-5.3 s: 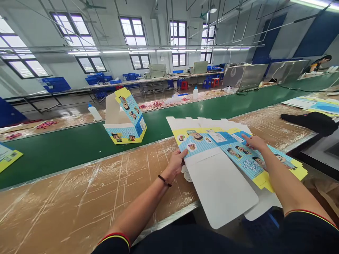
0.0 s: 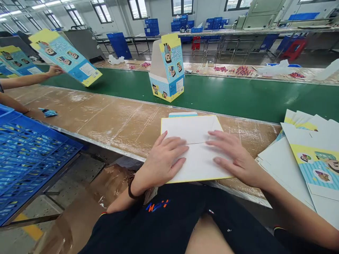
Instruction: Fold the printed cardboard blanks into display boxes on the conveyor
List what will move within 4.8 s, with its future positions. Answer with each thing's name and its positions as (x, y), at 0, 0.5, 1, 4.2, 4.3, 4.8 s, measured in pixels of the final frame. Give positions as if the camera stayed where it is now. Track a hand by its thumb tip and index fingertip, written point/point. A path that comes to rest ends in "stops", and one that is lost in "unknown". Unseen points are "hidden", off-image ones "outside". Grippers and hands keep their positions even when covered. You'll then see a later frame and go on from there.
blue and yellow printed display box: (193, 150) (193, 153) (211, 89) (175, 63) stops
blue and yellow printed display box: (316, 166) (316, 166) (316, 166) (165, 94) (153, 100) (183, 86)
left hand: (183, 157)/(189, 149) (165, 154)/(159, 127) (171, 124)/(164, 110) unknown
right hand: (214, 157)/(204, 145) (211, 156)/(204, 159) (230, 99)/(230, 97) (235, 109)/(217, 107) (209, 129)/(200, 110) (192, 151)/(266, 71)

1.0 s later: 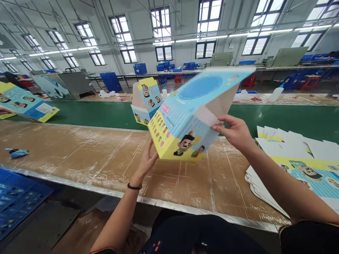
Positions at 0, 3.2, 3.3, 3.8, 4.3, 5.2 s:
blue and yellow printed display box: (193, 116) (159, 106) stops
blue and yellow printed display box: (305, 173) (155, 136) (143, 133) (167, 126) (183, 170) (193, 192)
right hand: (209, 125)/(210, 122) (213, 135)/(198, 134) (195, 153)/(185, 138) (183, 179)/(224, 111) (254, 153)/(217, 112) (257, 165)/(236, 172)

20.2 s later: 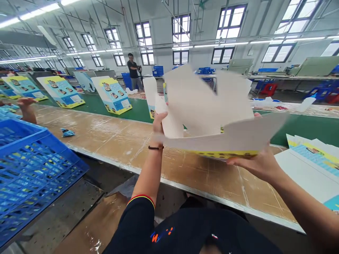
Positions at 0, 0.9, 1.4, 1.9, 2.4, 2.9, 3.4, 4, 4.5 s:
blue and yellow printed display box: (215, 116) (243, 144) (269, 159) (238, 148) (229, 138) (219, 143) (222, 149) (223, 147) (224, 148)
left hand: (165, 108)/(167, 100) (211, 131)/(218, 126) (255, 160)/(239, 129) (217, 136)/(208, 124) (203, 129)/(192, 118) (205, 127)/(198, 121) (208, 138)/(202, 132) (212, 132)/(206, 126) (200, 132)/(196, 126)
right hand: (224, 156)/(245, 114) (213, 157)/(215, 157) unknown

